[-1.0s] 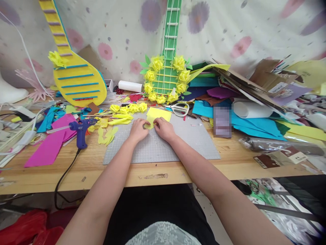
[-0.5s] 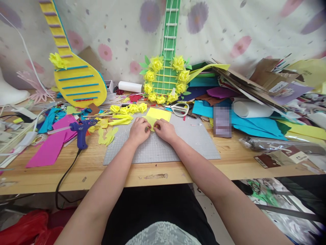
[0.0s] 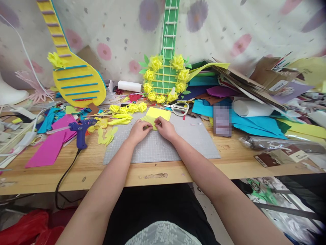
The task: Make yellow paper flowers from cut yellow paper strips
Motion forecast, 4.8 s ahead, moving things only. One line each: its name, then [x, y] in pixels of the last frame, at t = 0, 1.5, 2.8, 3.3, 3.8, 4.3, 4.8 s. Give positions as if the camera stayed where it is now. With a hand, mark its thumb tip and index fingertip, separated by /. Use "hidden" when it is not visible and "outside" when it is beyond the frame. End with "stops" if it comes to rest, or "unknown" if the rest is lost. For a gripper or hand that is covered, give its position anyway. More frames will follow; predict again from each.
left hand: [151, 128]/[153, 128] [153, 127]/[151, 126] [140, 119]/[140, 119] [150, 124]/[151, 123] [150, 125]/[151, 121] [149, 127]/[150, 124] [146, 128]/[148, 127]
right hand: [157, 125]/[155, 123] [156, 127]/[154, 124] [161, 124]/[159, 116] [157, 125]/[153, 118] [161, 123]/[157, 119] [155, 125]/[151, 124] [155, 126]/[154, 127]

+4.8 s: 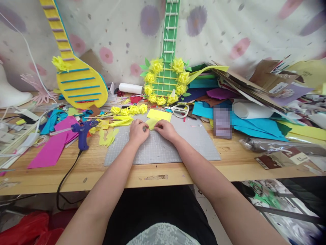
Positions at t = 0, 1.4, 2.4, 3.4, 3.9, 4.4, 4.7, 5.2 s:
small yellow paper piece: [151, 124] [152, 124] [155, 124] [158, 128] [156, 123] [151, 122] stops
right hand: [156, 128]/[155, 128] [156, 127]/[154, 126] [162, 127]/[158, 118] [163, 124]/[161, 117] [162, 121]/[161, 113] [157, 127]/[153, 118] stops

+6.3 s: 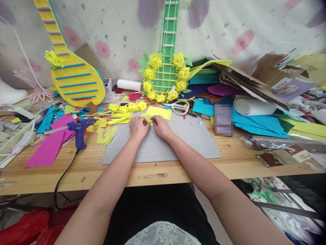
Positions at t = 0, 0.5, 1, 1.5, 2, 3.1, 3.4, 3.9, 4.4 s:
left hand: [149, 123]/[147, 124] [149, 123]/[149, 123] [141, 124]/[147, 120] [142, 121]/[144, 119] [140, 124]/[145, 122] [148, 127]/[149, 120] [147, 125]/[149, 120] stops
right hand: [155, 123]/[150, 120] [153, 122]/[150, 121] [156, 123]/[150, 121] [153, 127]/[150, 121] [148, 129]/[148, 123] [160, 123]/[154, 115] stops

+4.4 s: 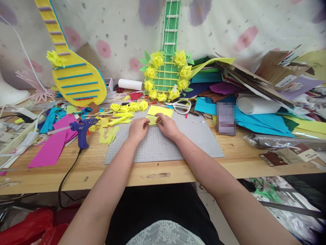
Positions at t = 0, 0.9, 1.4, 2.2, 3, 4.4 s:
left hand: [147, 125]/[150, 123] [147, 123]/[145, 117] [147, 123]/[149, 123] [144, 125]/[149, 123] [146, 119]/[144, 118] [148, 126]/[149, 118]
right hand: [160, 124]/[155, 117] [158, 122]/[156, 119] [157, 121]/[155, 121] [159, 123]/[155, 121] [156, 118]/[161, 111] [161, 124]/[155, 118]

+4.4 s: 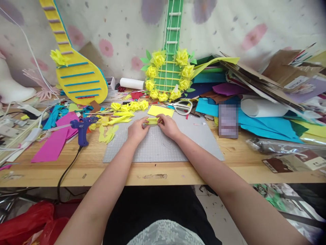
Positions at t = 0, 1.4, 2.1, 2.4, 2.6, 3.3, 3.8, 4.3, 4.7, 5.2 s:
left hand: [148, 126]/[149, 117] [148, 122]/[147, 122] [145, 123]/[150, 122] [144, 118]/[145, 116] [148, 119]/[145, 118] [151, 122]/[149, 117] [149, 122]/[150, 120] [146, 124]/[149, 123] [153, 121]/[153, 123] [156, 121]/[157, 124]
right hand: [160, 123]/[155, 117] [158, 120]/[157, 121] [161, 122]/[158, 121] [162, 121]/[159, 118] [160, 116]/[159, 115] [159, 121]/[157, 119] [160, 123]/[157, 123] [158, 123]/[156, 121] [158, 120]/[159, 113] [161, 115]/[165, 111]

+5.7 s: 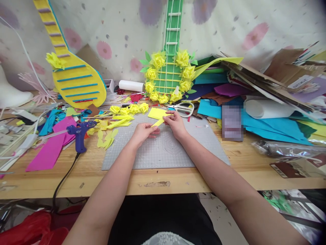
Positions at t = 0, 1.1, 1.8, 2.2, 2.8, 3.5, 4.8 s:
right hand: [163, 117]/[167, 114] [157, 120]/[161, 115] [158, 121]/[161, 116] [162, 118]/[167, 114] [161, 117]/[167, 113] [158, 119]/[163, 114] [160, 120]/[165, 114]

